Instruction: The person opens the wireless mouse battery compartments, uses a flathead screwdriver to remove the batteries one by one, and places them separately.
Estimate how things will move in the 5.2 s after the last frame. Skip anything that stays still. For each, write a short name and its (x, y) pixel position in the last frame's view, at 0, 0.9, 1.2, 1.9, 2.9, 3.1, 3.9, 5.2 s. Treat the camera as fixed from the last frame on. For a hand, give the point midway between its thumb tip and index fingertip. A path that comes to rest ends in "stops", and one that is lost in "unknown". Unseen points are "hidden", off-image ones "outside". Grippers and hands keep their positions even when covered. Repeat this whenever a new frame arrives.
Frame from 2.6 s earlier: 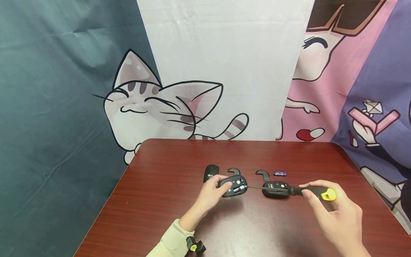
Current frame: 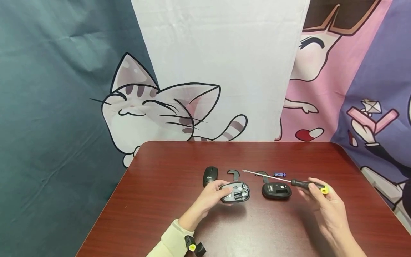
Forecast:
black and yellow screwdriver: (290, 182) (293, 178) (296, 179) (303, 181) (307, 194) stops
right hand: (312, 184) (307, 185) (308, 185) (312, 188) (312, 203) (311, 205) (294, 192) (258, 197)

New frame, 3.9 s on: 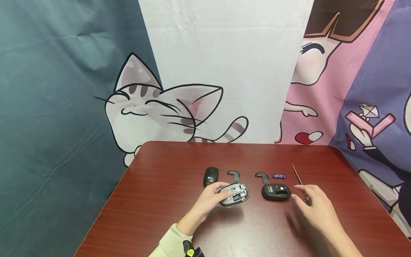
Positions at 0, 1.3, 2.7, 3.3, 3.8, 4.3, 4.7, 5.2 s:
black wireless mouse: (234, 194) (239, 194) (241, 196) stops
black and silver battery: (240, 196) (244, 198) (247, 200) (248, 198) (251, 185) (249, 177) (248, 175) (247, 175)
left hand: (232, 191) (236, 191) (239, 193) stops
right hand: (294, 192) (259, 197) (252, 203) (254, 200) (258, 187) (254, 178) (253, 176) (251, 176)

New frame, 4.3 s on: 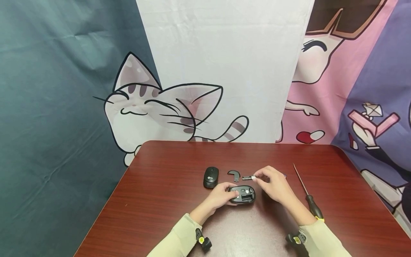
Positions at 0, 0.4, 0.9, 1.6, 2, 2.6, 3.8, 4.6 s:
left hand: (239, 192) (241, 193) (241, 192) (239, 191) (237, 187) (220, 179) (206, 179) (207, 178)
right hand: (255, 179) (253, 176) (251, 176) (253, 179) (253, 176) (239, 170) (214, 180) (212, 179)

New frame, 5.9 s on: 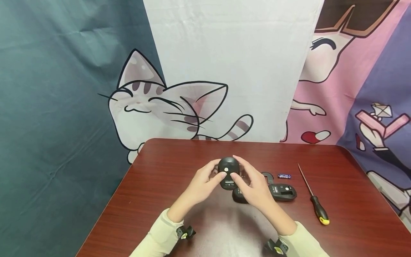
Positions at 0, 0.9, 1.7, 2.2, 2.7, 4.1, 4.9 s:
black wireless mouse: (229, 173) (244, 195) (246, 197) (246, 199) (245, 200) (217, 202) (207, 197)
black hook-shaped battery cover: (231, 164) (248, 182) (249, 182) (250, 184) (249, 184) (223, 166) (216, 171)
green and gold battery: hidden hidden hidden hidden hidden (223, 197) (212, 192)
left hand: (225, 169) (241, 186) (244, 189) (244, 189) (243, 191) (217, 192) (206, 190)
right hand: (232, 167) (247, 187) (250, 189) (250, 188) (250, 188) (226, 171) (218, 175)

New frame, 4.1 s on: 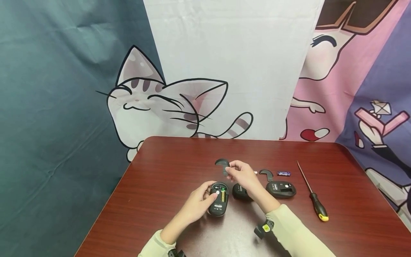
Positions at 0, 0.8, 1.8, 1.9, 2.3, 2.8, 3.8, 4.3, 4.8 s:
black wireless mouse: (218, 199) (208, 194) (206, 194) (206, 194) (206, 193) (211, 190) (225, 187) (232, 186) (236, 188)
black hook-shaped battery cover: (223, 163) (216, 169) stops
green and gold battery: (223, 195) (213, 190) (210, 190) (210, 190) (210, 190) (217, 188) (232, 187) (239, 188) (244, 190)
left hand: (217, 190) (206, 188) (204, 188) (203, 187) (205, 184) (209, 183) (225, 182) (232, 182) (235, 184)
right hand: (226, 169) (218, 173) (218, 172) (217, 172) (220, 170) (241, 166) (296, 178) (315, 191) (319, 198)

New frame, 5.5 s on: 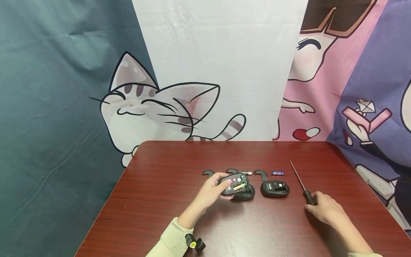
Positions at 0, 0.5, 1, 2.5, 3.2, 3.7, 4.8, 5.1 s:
black and yellow screwdriver: (305, 190) (314, 177) (323, 162) (309, 174) (298, 176) (295, 176) (294, 174) (300, 175)
black wireless mouse: (233, 184) (233, 185) (234, 185) (242, 188) (241, 188) (240, 188) (238, 186) (239, 182)
green and gold battery: (240, 187) (239, 188) (240, 189) (248, 191) (247, 191) (247, 191) (245, 190) (244, 186)
left hand: (231, 180) (231, 180) (232, 181) (240, 183) (238, 183) (238, 183) (236, 181) (236, 176)
right hand: (311, 202) (324, 183) (344, 154) (332, 161) (317, 165) (314, 167) (310, 165) (322, 166)

